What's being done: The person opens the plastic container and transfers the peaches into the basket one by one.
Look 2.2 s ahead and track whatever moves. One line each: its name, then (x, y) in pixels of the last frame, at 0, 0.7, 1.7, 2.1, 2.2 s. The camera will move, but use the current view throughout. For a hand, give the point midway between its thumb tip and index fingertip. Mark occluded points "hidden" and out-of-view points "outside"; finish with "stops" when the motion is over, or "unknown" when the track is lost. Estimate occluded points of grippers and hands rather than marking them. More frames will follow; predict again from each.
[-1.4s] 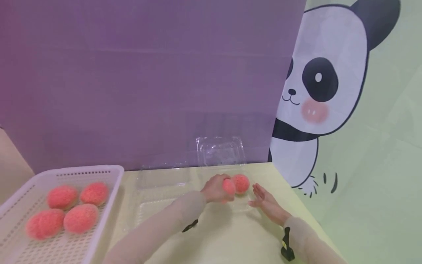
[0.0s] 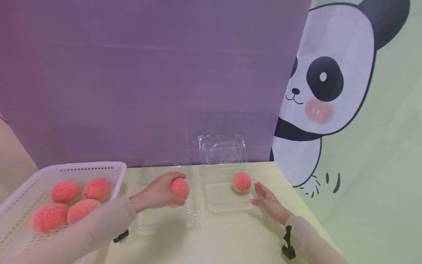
pink peach: (179, 189) (118, 190) (62, 205) (51, 212) (50, 214)
left hand: (187, 189) (129, 186) (79, 197) (63, 205) (62, 206)

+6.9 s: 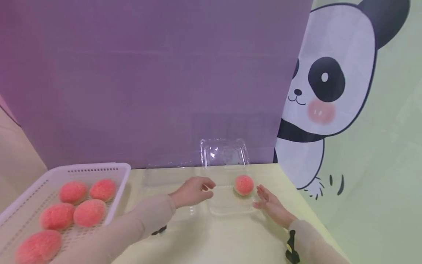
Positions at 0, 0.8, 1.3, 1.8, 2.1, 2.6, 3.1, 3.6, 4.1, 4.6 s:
pink peach: (244, 186) (244, 186) (245, 185) (246, 185) (250, 191) (251, 192) (251, 191) (247, 185) (232, 186) (213, 188)
left hand: (215, 192) (238, 183) (243, 183) (249, 185) (253, 191) (256, 193) (256, 192) (252, 186) (238, 186) (221, 189)

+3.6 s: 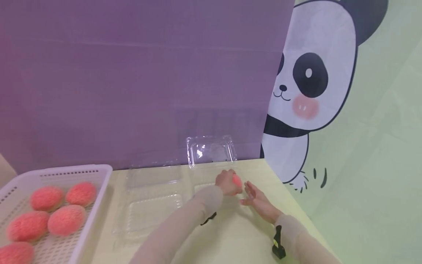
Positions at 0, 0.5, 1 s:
pink peach: (235, 183) (219, 184) (200, 187)
left hand: (239, 183) (225, 184) (208, 188)

